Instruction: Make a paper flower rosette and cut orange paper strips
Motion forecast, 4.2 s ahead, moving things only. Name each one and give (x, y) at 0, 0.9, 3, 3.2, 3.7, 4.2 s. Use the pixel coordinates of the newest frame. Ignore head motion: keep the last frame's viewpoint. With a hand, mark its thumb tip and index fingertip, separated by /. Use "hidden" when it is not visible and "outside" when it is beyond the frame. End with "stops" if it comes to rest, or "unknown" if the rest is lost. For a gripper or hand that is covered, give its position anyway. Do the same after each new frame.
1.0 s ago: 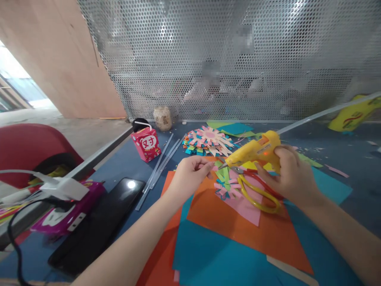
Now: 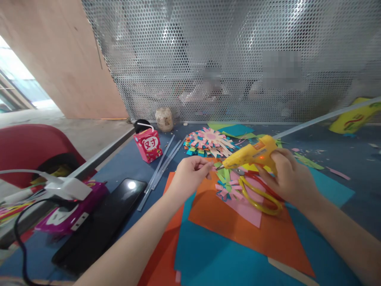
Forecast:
yellow hot glue gun: (256, 153) (256, 152) (300, 163) (309, 171) stops
small pink, green and blue paper rosette: (229, 189) (229, 189) (229, 189) (229, 189) (230, 186) (251, 160)
pink paper strip: (217, 167) (215, 166) (211, 166) (214, 165) (213, 164) (211, 157)
left hand: (214, 162)/(213, 170) (214, 161)/(212, 170) (209, 165)/(214, 169) (210, 167)/(212, 171) (207, 166)/(212, 169) (206, 159)/(207, 162)
right hand: (260, 165)/(263, 154) (260, 165)/(265, 155) (287, 156)/(301, 166) (257, 167)/(259, 165) (238, 191)/(235, 191) (265, 155)/(262, 164)

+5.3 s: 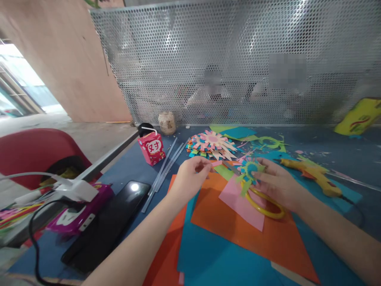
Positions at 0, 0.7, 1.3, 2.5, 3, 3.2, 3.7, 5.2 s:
small pink, green and blue paper rosette: hidden (251, 172) (265, 184) (264, 195) (267, 201) (256, 187) (253, 178) (245, 197)
pink paper strip: (217, 164) (221, 167) (243, 177) hidden hidden hidden (238, 181) (227, 182)
left hand: (211, 165)/(212, 169) (219, 166)/(218, 170) (234, 178)/(240, 179) (258, 229)/(309, 230) (260, 221)/(272, 189) (253, 200)/(237, 157) (239, 183)/(229, 159) (234, 184)/(224, 170)

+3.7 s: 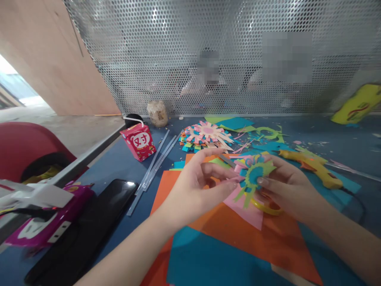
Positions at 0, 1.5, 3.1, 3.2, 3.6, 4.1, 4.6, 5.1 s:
small pink, green and blue paper rosette: (255, 176) (245, 199) (246, 204) (246, 201) (259, 175) (256, 173) stops
pink paper strip: (236, 180) (224, 179) (227, 180) (220, 184) (229, 167) (227, 167) stops
left hand: (238, 182)/(226, 153) (232, 182)/(220, 166) (228, 182)/(227, 169) (216, 171)/(221, 161) (231, 181)/(233, 159) (234, 175)/(231, 172) (228, 172)/(230, 177) (238, 180)/(239, 175)
right hand: (255, 179)/(259, 170) (269, 216)/(253, 215) (272, 227)/(253, 229) (269, 213)/(253, 220) (259, 176)/(270, 172) (255, 175)/(263, 167) (252, 176)/(260, 166) (253, 176)/(257, 169)

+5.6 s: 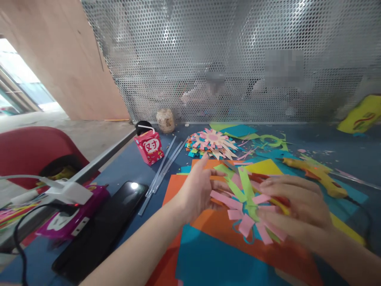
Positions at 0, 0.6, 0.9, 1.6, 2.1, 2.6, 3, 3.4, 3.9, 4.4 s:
yellow hot glue gun: (317, 172) (317, 172) (317, 172) (317, 172) (317, 172) (306, 164) (301, 160) (292, 146) (273, 161) (269, 163)
small pink, green and blue paper rosette: (250, 208) (249, 208) (249, 208) (251, 216) (246, 205) (240, 181) (236, 175) (230, 170) (227, 172) (225, 173)
left hand: (217, 164)/(226, 177) (237, 208)/(236, 180) (239, 212)/(239, 183) (233, 186)/(233, 181) (238, 191)/(235, 181) (228, 176)/(222, 167) (219, 172)/(217, 161) (217, 170)/(213, 161) (217, 169)/(210, 162) (215, 169)/(210, 162)
right hand: (262, 206)/(258, 215) (269, 209)/(261, 223) (269, 211)/(260, 224) (260, 213)/(257, 221) (256, 183)/(253, 171) unknown

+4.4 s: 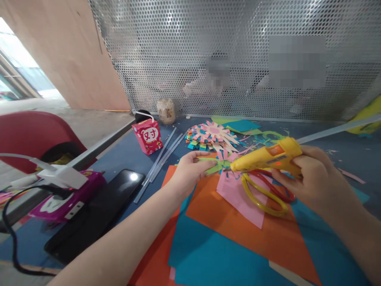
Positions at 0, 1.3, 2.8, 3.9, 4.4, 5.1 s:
yellow hot glue gun: (272, 156) (271, 158) (267, 155) (275, 156) (293, 139) (327, 168)
right hand: (275, 167)/(279, 165) (278, 168)/(274, 158) (269, 167)/(277, 163) (271, 166)/(280, 164) (282, 153)/(302, 150) (273, 156)/(280, 143)

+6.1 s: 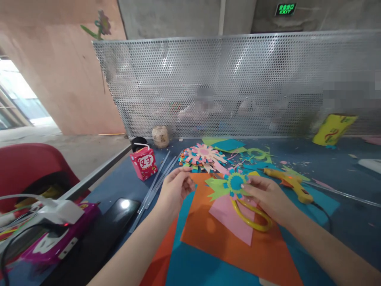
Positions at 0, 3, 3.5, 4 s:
small pink, green and blue paper rosette: (235, 184) (245, 204) (240, 198) (237, 201)
left hand: (191, 172)/(189, 169) (232, 215)/(235, 200) (218, 185)/(207, 166) (221, 190)/(210, 168)

